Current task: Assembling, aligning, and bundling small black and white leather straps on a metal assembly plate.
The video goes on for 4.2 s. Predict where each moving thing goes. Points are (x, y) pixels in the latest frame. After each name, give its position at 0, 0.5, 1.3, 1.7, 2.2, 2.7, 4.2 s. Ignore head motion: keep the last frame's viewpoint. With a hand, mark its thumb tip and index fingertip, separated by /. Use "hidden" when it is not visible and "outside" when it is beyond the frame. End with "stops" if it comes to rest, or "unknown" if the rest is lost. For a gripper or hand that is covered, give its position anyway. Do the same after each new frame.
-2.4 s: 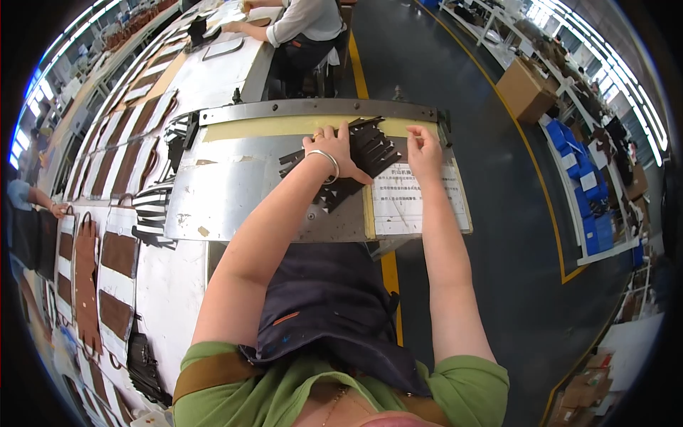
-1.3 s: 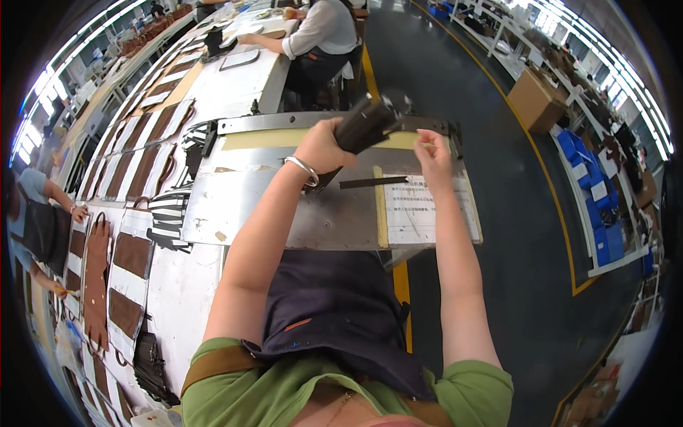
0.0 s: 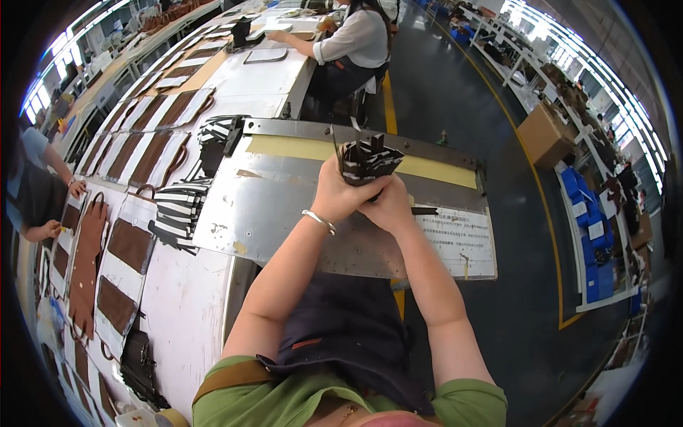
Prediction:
bundle of black folded straps: (366, 171) (369, 181) (352, 173) (355, 167) (367, 170) (373, 166) (355, 171)
black folded leather strap: (420, 210) (420, 210) (420, 210) (420, 210) (420, 210) (420, 210) (374, 199)
left hand: (385, 191)/(371, 151) (390, 194)/(377, 156) (376, 185)/(364, 156) (375, 177)/(360, 140) (383, 188)/(375, 158) (383, 187)/(374, 158) (371, 179)/(368, 154)
right hand: (348, 202)/(362, 169) (351, 208)/(363, 175) (344, 222)/(358, 177) (341, 219)/(354, 176) (383, 132)/(371, 126) (378, 115)/(372, 98) (368, 172)/(368, 162)

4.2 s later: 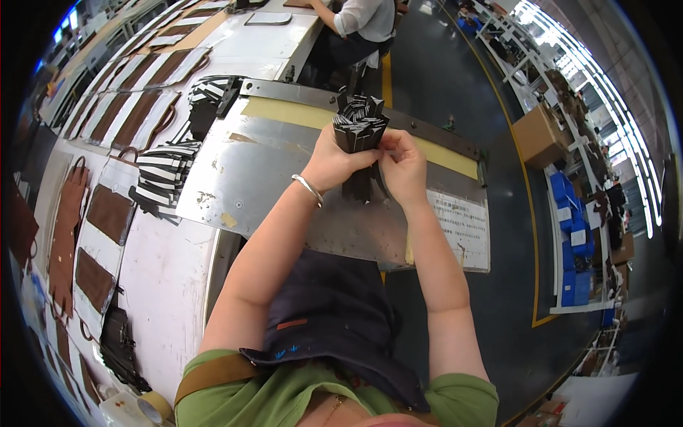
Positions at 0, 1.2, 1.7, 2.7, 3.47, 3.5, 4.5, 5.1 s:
bundle of black folded straps: (360, 144) (365, 159) (377, 154) (401, 147) (389, 154) (387, 153) (384, 155) (390, 155)
black folded leather strap: hidden hidden (325, 182) (295, 155) (266, 188) (270, 187) (326, 148) (338, 147)
left hand: (378, 156)/(377, 129) (380, 124)/(373, 101) (337, 127)/(331, 114) (265, 158)/(271, 152) (253, 182)/(252, 177) (259, 187)/(258, 182) (312, 158)/(296, 135) (330, 156)/(318, 140)
right hand: (372, 148)/(374, 136) (333, 191)/(338, 157) (353, 171)/(357, 159) (373, 151)/(378, 140) (368, 153)/(373, 141) (364, 155)/(369, 144) (361, 155)/(366, 144) (368, 153)/(373, 144)

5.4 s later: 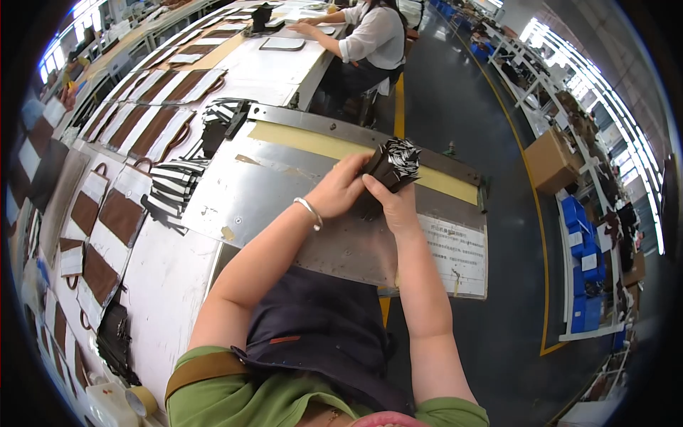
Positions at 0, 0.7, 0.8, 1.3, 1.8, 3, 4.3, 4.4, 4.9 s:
bundle of black folded straps: (388, 173) (377, 167) (380, 170) (324, 138) (79, 350) (113, 343) (110, 354) stops
bunch of black and white straps: hidden hidden hidden (177, 190) (177, 190) (177, 190) (183, 186) (183, 185) (179, 171)
left hand: (368, 177)/(374, 153) (379, 195)/(374, 160) (386, 197)/(380, 163) (340, 161)/(328, 137) (85, 336)/(85, 338) (110, 343)/(108, 345) (203, 188)/(192, 162) (204, 189)/(192, 163) (170, 168)/(168, 147)
right hand: (366, 179)/(375, 157) (367, 172)/(398, 127) (375, 162)/(384, 130) (429, 153)/(426, 144) (420, 140)/(418, 133) (444, 137)/(442, 134) (361, 187)/(362, 184) stops

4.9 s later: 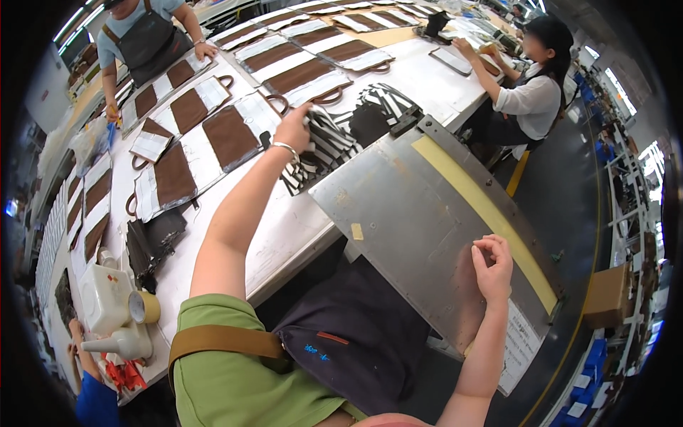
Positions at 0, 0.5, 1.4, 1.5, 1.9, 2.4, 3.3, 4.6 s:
bunch of black and white straps: (312, 133) (285, 85) (462, 253) (460, 252) (457, 278) (450, 290) stops
black strap with white center: hidden hidden hidden hidden hidden (469, 277) (500, 228) (498, 225)
left hand: (304, 127)/(311, 106) (273, 85)/(272, 75) (426, 279)/(457, 255) (438, 252)/(470, 239) (442, 307)/(457, 273) (452, 269)/(460, 256) (486, 240)/(495, 225) (485, 237)/(492, 217)
right hand: (476, 251)/(479, 247) (473, 248)/(476, 244) (481, 252)/(490, 231) (482, 251)/(488, 232) (484, 256)/(477, 244) (475, 289)/(489, 277) (502, 247)/(507, 240) (496, 245)/(505, 234)

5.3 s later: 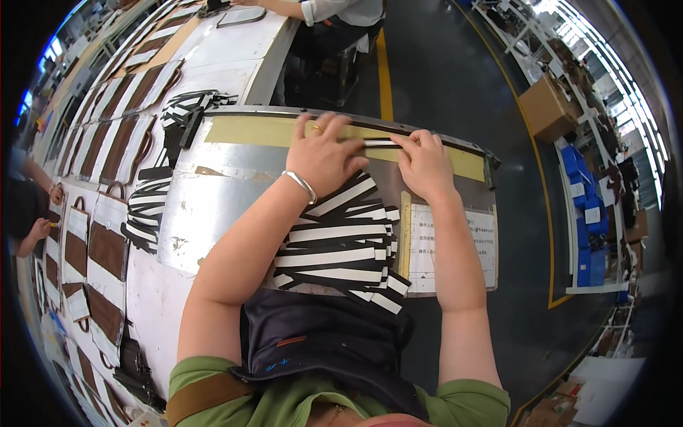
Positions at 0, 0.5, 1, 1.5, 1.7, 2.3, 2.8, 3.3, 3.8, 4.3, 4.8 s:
black strap with white center: (376, 143) (367, 131) (368, 132) (358, 131) (377, 141) (373, 141) (430, 187) (451, 208) stops
black strap with white center: (346, 195) (346, 195) (346, 195) (346, 195) (341, 191) (370, 154) (349, 138) (356, 135) (353, 130) (358, 134) (379, 167)
left hand: (365, 164)/(362, 144) (365, 159)/(356, 137) (360, 156)/(357, 136) (345, 188)/(334, 167) (341, 200)/(339, 172) (342, 199)/(337, 176) (356, 166)/(363, 149) (365, 165)/(358, 139) (360, 157)/(350, 134) (353, 153)/(348, 133) (377, 184)/(377, 170)
right hand: (405, 156)/(393, 140) (378, 155)/(376, 138) (380, 155)/(377, 139) (382, 150)/(371, 137) (425, 169)/(414, 160) (403, 149)/(406, 155) (440, 178)/(434, 169) (380, 161)/(383, 141) (372, 159)/(375, 138) (373, 158)/(375, 138) (403, 154)/(384, 139)

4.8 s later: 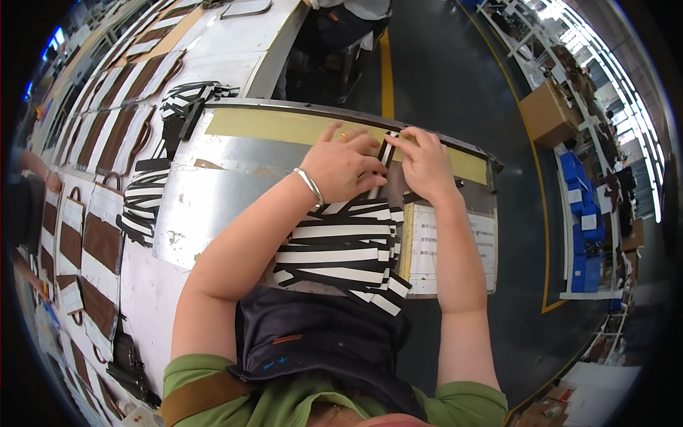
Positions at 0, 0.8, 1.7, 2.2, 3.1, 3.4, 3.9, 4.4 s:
black strap with white center: (383, 165) (369, 128) (415, 192) (451, 192) stops
black strap with white center: (350, 193) (350, 193) (344, 191) (343, 193) (367, 134) (361, 131) (365, 130) (373, 147)
left hand: (380, 183)/(380, 168) (369, 158)/(358, 133) (346, 192)/(343, 165) (336, 200)/(334, 160) (363, 172)/(364, 142) (363, 165)/(356, 137) (360, 158)/(352, 133) (373, 166)/(373, 146)
right hand: (407, 154)/(388, 138) (383, 154)/(384, 134) (426, 176)/(418, 171) (358, 175)/(367, 172) (397, 138)/(402, 131) (379, 159)/(380, 139) (379, 152)/(380, 135) (392, 146)/(386, 136)

